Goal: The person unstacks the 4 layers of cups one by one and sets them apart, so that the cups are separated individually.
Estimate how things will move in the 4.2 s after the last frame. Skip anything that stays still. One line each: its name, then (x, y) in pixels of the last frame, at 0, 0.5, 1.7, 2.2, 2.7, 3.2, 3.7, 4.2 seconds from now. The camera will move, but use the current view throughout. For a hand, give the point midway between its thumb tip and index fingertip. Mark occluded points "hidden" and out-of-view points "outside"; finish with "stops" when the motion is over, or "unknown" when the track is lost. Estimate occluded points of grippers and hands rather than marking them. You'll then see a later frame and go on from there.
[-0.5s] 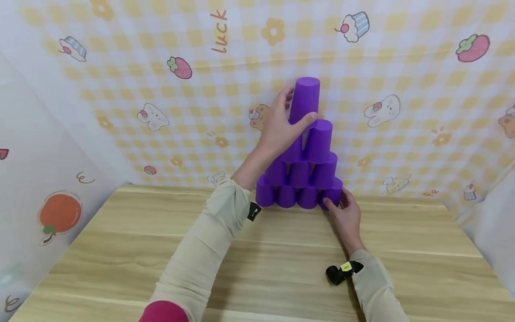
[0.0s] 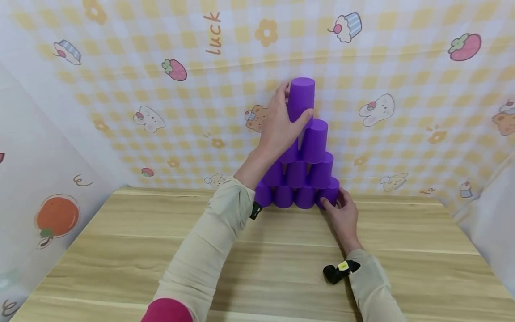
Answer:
purple plastic cup: (301, 100) (300, 97) (232, 118) (218, 140) (215, 157) (214, 173) (213, 182) (214, 186)
left hand: (298, 94) (296, 90) (228, 111) (215, 134) (212, 153) (211, 170) (210, 180) (211, 184)

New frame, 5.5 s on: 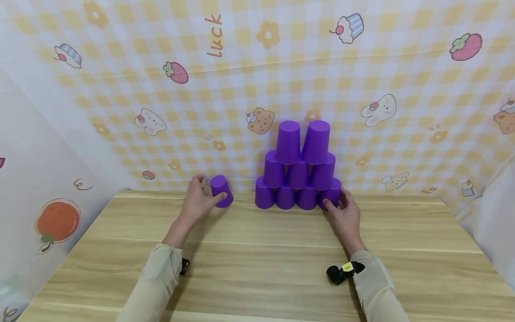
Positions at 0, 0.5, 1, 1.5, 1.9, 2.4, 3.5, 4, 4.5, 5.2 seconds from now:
purple plastic cup: (288, 142) (288, 142) (288, 142) (288, 142) (287, 141) (288, 141) (260, 138) (236, 140) (213, 150) (198, 164)
left hand: (211, 186) (212, 165) (248, 148) (274, 139) (284, 133) (286, 136) (255, 132) (231, 135) (207, 146) (191, 160)

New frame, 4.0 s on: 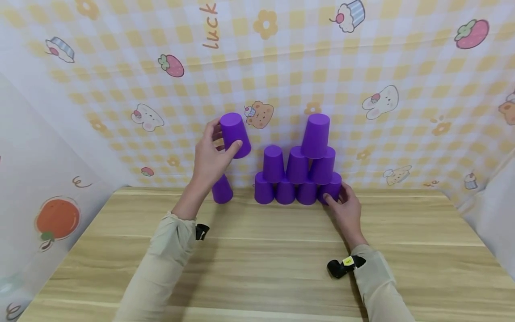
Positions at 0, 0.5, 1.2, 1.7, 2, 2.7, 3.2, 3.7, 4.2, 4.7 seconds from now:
purple plastic cup: (235, 135) (211, 146) (197, 160) (194, 165) (190, 171) (194, 176) (196, 182) (201, 185) stops
left hand: (229, 130) (205, 142) (189, 156) (185, 162) (180, 167) (185, 175) (189, 180) (192, 183) stops

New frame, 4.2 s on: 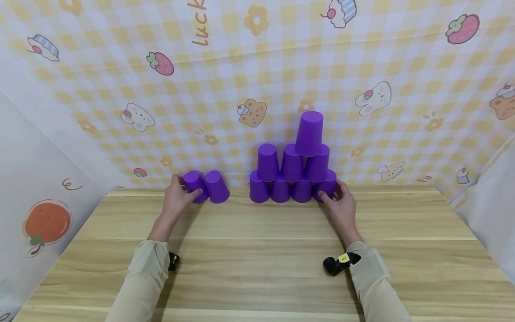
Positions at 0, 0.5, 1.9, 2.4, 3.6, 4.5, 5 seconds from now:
left hand: (187, 186) (187, 186) (214, 162) (252, 150) (298, 132) (310, 127) (308, 124)

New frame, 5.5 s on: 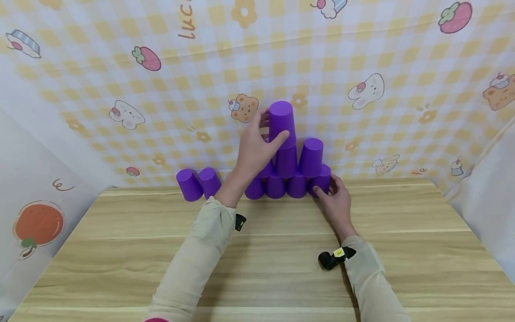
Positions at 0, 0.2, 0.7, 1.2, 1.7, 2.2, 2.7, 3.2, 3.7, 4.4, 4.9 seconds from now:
purple plastic cup: (282, 124) (273, 124) (240, 120) (218, 127) (200, 133) (184, 142) (172, 152) (163, 157) (157, 168) (164, 183) (168, 186)
left hand: (277, 119) (267, 119) (233, 116) (211, 123) (193, 129) (177, 138) (162, 147) (152, 152) (146, 165) (151, 181) (157, 184)

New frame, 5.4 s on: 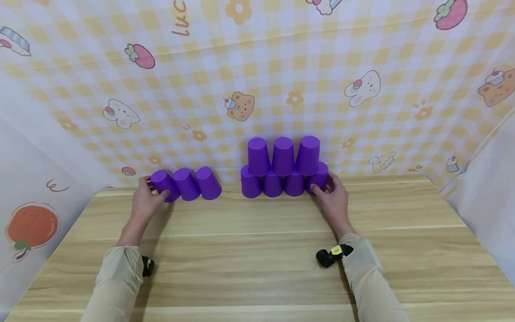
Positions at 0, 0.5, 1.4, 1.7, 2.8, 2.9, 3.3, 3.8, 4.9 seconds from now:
purple plastic cup: (258, 157) (258, 157) (258, 157) (258, 157) (259, 156) (258, 156) (248, 159) (227, 167) (178, 192)
left hand: (153, 185) (138, 168) (226, 155) (244, 154) (254, 153) (253, 153) (242, 156) (220, 165) (168, 193)

